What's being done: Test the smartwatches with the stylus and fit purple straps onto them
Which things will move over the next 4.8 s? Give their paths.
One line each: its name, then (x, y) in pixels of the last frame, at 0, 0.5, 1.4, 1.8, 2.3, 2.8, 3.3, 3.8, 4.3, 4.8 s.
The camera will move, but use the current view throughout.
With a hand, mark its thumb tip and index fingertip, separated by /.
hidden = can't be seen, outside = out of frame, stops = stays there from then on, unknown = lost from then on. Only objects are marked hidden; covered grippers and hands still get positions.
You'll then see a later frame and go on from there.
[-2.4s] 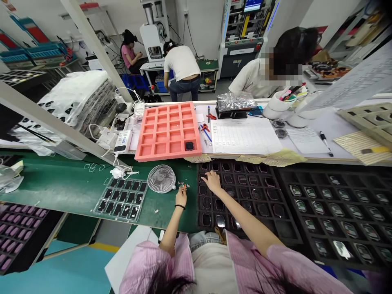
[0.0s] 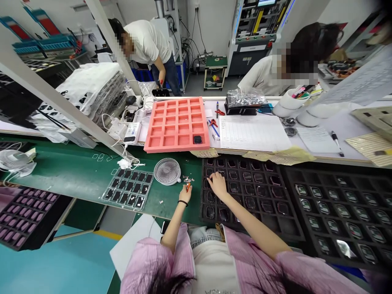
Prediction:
orange stylus: (188, 186) (193, 189) (208, 188) (210, 187) (210, 187) (189, 185) (194, 185) (215, 184) stops
left hand: (191, 186)/(190, 187) (194, 188)/(195, 189) (210, 186)/(210, 194) (212, 187)/(211, 195) (211, 187)/(210, 195) (193, 182)/(192, 191) (195, 187)/(197, 188) (217, 184)/(217, 191) (217, 184)/(216, 192) (218, 183)/(214, 193)
right hand: (208, 178)/(209, 178) (204, 182)/(208, 182) (209, 177)/(210, 181) (211, 177)/(212, 185) (209, 177)/(211, 187) (211, 177)/(211, 177) (219, 183)/(225, 184) (217, 176)/(217, 178) (218, 175)/(219, 179) (216, 175)/(219, 184)

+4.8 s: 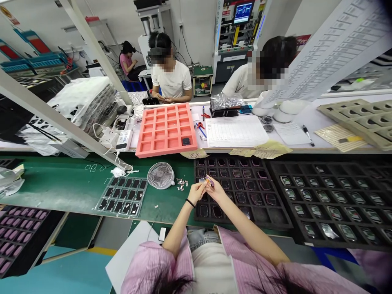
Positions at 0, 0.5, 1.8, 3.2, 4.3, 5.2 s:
orange stylus: (206, 182) (187, 182) (219, 180) (212, 183) (217, 182) (221, 180)
purple smartwatch: (211, 182) (216, 178) (213, 171) stops
left hand: (207, 181)/(205, 191) (192, 181)/(190, 188) (220, 180)/(218, 188) (219, 180)/(215, 187) (217, 182)/(218, 190) (225, 179)/(224, 189)
right hand: (206, 174)/(210, 182) (213, 176)/(214, 176) (222, 172)/(222, 175) (215, 176)/(216, 178) (229, 175)/(227, 175) (227, 168)/(227, 174)

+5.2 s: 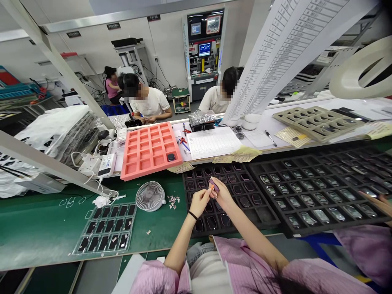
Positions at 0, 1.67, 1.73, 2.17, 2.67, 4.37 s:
orange stylus: (208, 190) (188, 190) (182, 193) (174, 203) (203, 190) (187, 188)
purple smartwatch: (214, 186) (225, 183) (227, 183) hidden hidden hidden
purple smartwatch: hidden hidden hidden (239, 186) (223, 182) (234, 181)
left hand: (211, 189)/(213, 198) (188, 192)/(190, 198) (186, 193)/(187, 198) (176, 202)/(176, 204) (202, 190)/(203, 195) (191, 189)/(191, 195)
right hand: (211, 178)/(212, 183) (221, 182)/(221, 182) (224, 182)/(224, 182) (236, 184)/(236, 183) (224, 179)/(225, 178) (231, 179)/(232, 181)

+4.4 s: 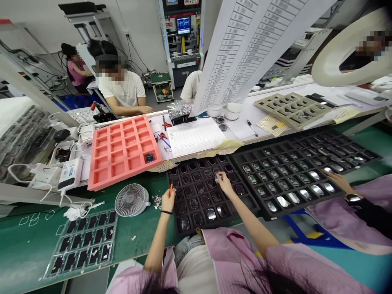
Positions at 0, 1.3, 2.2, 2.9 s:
orange stylus: (171, 189) (209, 188) (206, 204) (159, 201)
purple smartwatch: hidden (211, 184) (210, 193) (232, 179)
left hand: (175, 189)/(175, 196) (209, 187)/(209, 197) (207, 197)/(208, 206) (164, 199)/(166, 204)
right hand: (215, 174)/(216, 176) (209, 178)/(209, 180) (206, 185)/(208, 189) (228, 176)/(229, 178)

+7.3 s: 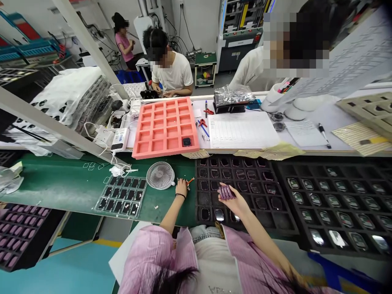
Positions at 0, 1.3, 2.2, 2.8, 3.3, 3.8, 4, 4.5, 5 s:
stack of purple smartwatches: (226, 192) (229, 191) (235, 208) (234, 214) (219, 219) (228, 208) (225, 206) (231, 192) (244, 196)
left hand: (185, 184)/(186, 183) (194, 173)/(196, 173) (227, 215)/(229, 216) (227, 223)/(227, 222) (213, 221)/(205, 210) (189, 190)/(189, 188) (188, 190)/(189, 190) (226, 189)/(224, 181) (242, 191)/(239, 182)
right hand: (228, 186)/(221, 184) (232, 184)/(225, 182) (234, 194)/(223, 197) (235, 201)/(223, 206) (219, 209)/(211, 210) (227, 200)/(222, 198) (225, 198)/(220, 195) (237, 190)/(236, 179) (249, 195)/(251, 181)

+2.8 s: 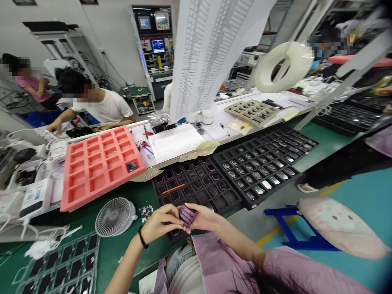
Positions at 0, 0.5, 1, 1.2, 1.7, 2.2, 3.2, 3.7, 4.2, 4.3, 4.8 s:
stack of purple smartwatches: (187, 215) (183, 228) (188, 213) (185, 212) (181, 197) (188, 194) (191, 190) (187, 195) (188, 205) (188, 206) (185, 203)
left hand: (182, 226)/(184, 225) (179, 233)/(170, 227) (156, 218)/(155, 216) (155, 218)/(155, 217) (176, 197)/(174, 190) (183, 191)/(182, 185) (185, 189)/(185, 181) (178, 201)/(182, 192) (154, 215)/(153, 212) (154, 214)/(154, 212) (153, 218)/(155, 214)
right hand: (184, 203)/(177, 213) (178, 218)/(174, 224) (185, 207)/(181, 207) (182, 205)/(179, 205) (184, 193)/(183, 184) (190, 192)/(191, 180) (194, 190)/(194, 175) unknown

